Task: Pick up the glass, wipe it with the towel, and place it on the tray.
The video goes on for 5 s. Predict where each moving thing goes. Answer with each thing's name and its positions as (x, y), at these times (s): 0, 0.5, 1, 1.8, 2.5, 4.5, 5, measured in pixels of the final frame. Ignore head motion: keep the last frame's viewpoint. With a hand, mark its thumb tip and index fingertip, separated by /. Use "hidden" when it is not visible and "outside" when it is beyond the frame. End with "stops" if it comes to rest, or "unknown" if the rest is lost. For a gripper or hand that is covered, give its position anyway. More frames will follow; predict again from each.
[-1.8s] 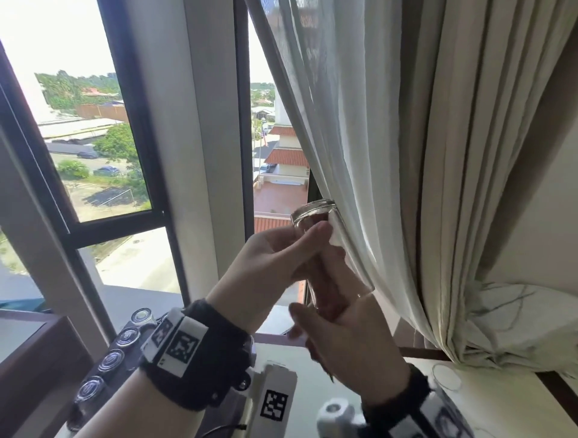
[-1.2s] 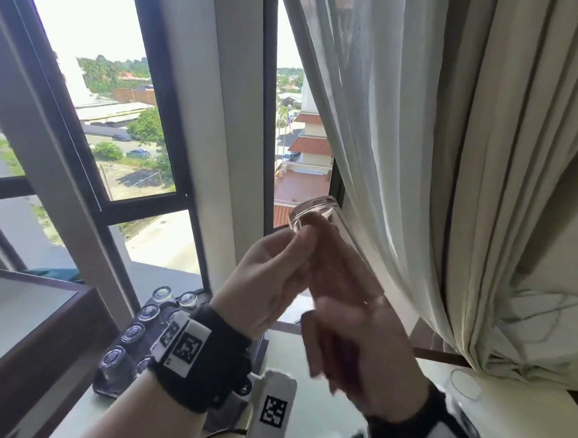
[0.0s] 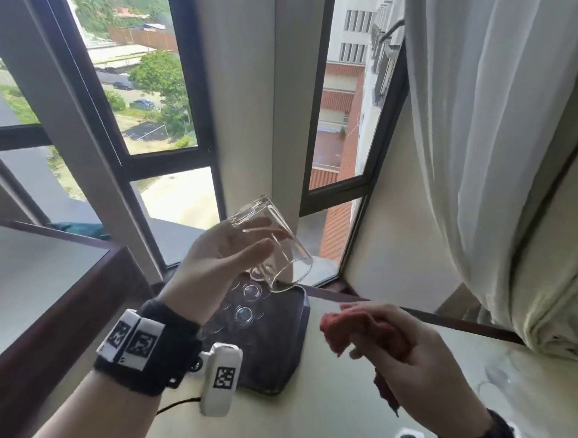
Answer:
clear drinking glass: (271, 244) (236, 334) (229, 351) (255, 356) stops
clear drinking glass: hidden (486, 405) (486, 405) (486, 405) (486, 405) (491, 227) (485, 225)
red towel: (361, 336) (341, 366) (330, 388) (448, 426) outside hidden hidden
left hand: (276, 247)/(271, 226) (253, 350)/(234, 329) (245, 362)/(230, 343) (342, 382)/(323, 350) (519, 432)/(493, 371) (556, 152)/(512, 197) (510, 160)/(523, 192)
right hand: (353, 340)/(349, 326) (342, 376)/(330, 353) (330, 391)/(317, 382) (448, 427)/(444, 410) outside unknown

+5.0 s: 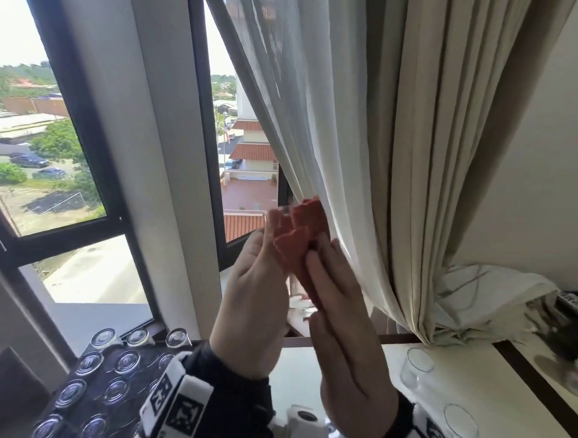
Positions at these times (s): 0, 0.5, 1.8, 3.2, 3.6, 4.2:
clear drinking glass: (291, 260) (291, 241) (313, 265) (314, 248) (295, 222) (305, 246)
red towel: hidden (306, 245) (338, 225) (343, 247) (326, 260) (330, 248)
left hand: (274, 219)/(308, 234) (276, 190)/(302, 215) (307, 216)/(330, 231) (293, 208)/(332, 229) (321, 187)/(299, 203) (296, 210)/(311, 224)

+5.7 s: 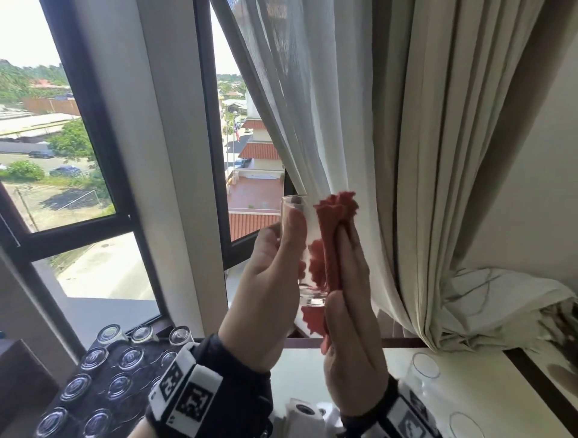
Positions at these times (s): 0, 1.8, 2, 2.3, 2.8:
clear drinking glass: (306, 250) (324, 266) (298, 242) (321, 252) (327, 260)
red towel: (330, 248) (351, 233) (315, 221) (347, 234) (350, 244)
left hand: (291, 217)/(318, 228) (312, 241)/(330, 231) (295, 205)/(316, 220) (303, 222)/(325, 220) (341, 248)/(330, 247)
right hand: (340, 292)/(321, 249) (360, 249)/(347, 215) (333, 271)/(334, 223) (358, 250)/(343, 215) (339, 262)/(324, 248)

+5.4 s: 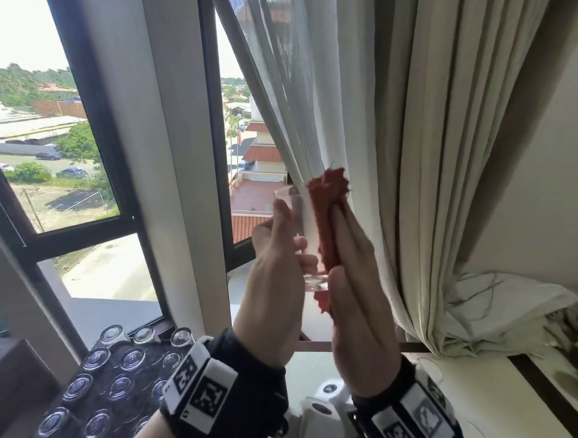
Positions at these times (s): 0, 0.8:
clear drinking glass: (302, 238) (332, 252)
red towel: (325, 221) (350, 244)
left hand: (289, 193)/(308, 213) (321, 221)/(332, 222)
right hand: (340, 264)/(333, 213) (371, 253)/(350, 220)

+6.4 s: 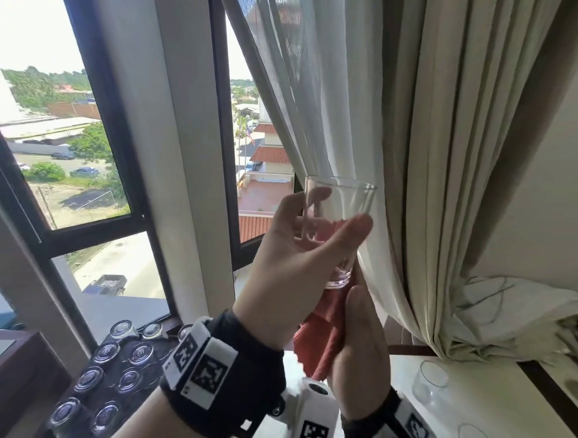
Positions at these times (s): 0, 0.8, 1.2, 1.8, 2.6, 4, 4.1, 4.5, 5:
clear drinking glass: (334, 230) (331, 259) (317, 248) (313, 242) (335, 219) (333, 231) (338, 239) (326, 245) (327, 237)
red towel: (323, 321) (359, 250) (347, 205) (349, 212) (364, 238) (328, 258) (331, 249) (319, 283) (321, 280)
left hand: (370, 226)/(336, 195) (333, 294)/(309, 231) (334, 278)/(309, 224) (328, 268)/(301, 218) (348, 225)/(339, 233) (335, 247)/(342, 265) (345, 250)/(344, 263) (329, 240)/(329, 265) (331, 239)/(333, 262)
right hand: (369, 280)/(335, 253) (391, 212)/(352, 214) (360, 236)/(346, 201) (368, 226)/(353, 193) (391, 241)/(377, 225) (319, 305)/(320, 247) (323, 309)/(317, 249) (305, 291)/(305, 231) (307, 297)/(308, 243)

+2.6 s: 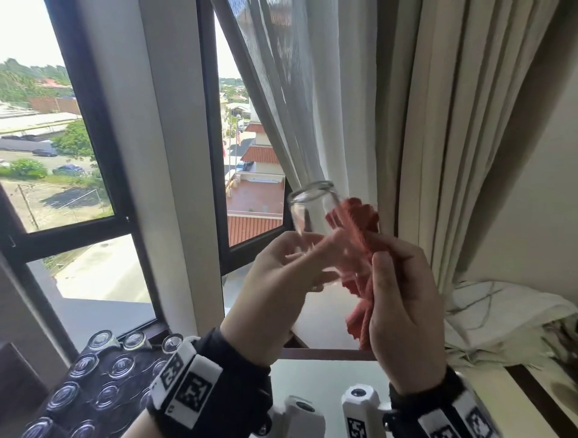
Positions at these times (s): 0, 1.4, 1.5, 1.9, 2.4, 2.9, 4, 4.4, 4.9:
clear drinking glass: (328, 231) (326, 246) (332, 254) (318, 258) (319, 249) (323, 253) (328, 268) (319, 263) (317, 248)
red towel: (359, 253) (320, 272) (323, 262) (310, 300) (313, 297) (342, 293) (321, 272) (313, 272) (336, 277)
left hand: (343, 240)/(332, 245) (329, 265)/(336, 284) (339, 267)/(338, 280) (322, 254)/(321, 279) (324, 252)/(325, 275) (328, 264)/(338, 270) (329, 260)/(329, 272) (324, 250)/(324, 264) (306, 250)/(321, 245)
right hand: (388, 257)/(373, 240) (310, 323)/(312, 262) (314, 326)/(309, 263) (295, 307)/(296, 245) (298, 313)/(299, 258) (347, 261)/(308, 254) (307, 325)/(293, 271) (311, 311)/(293, 260) (346, 261)/(332, 254)

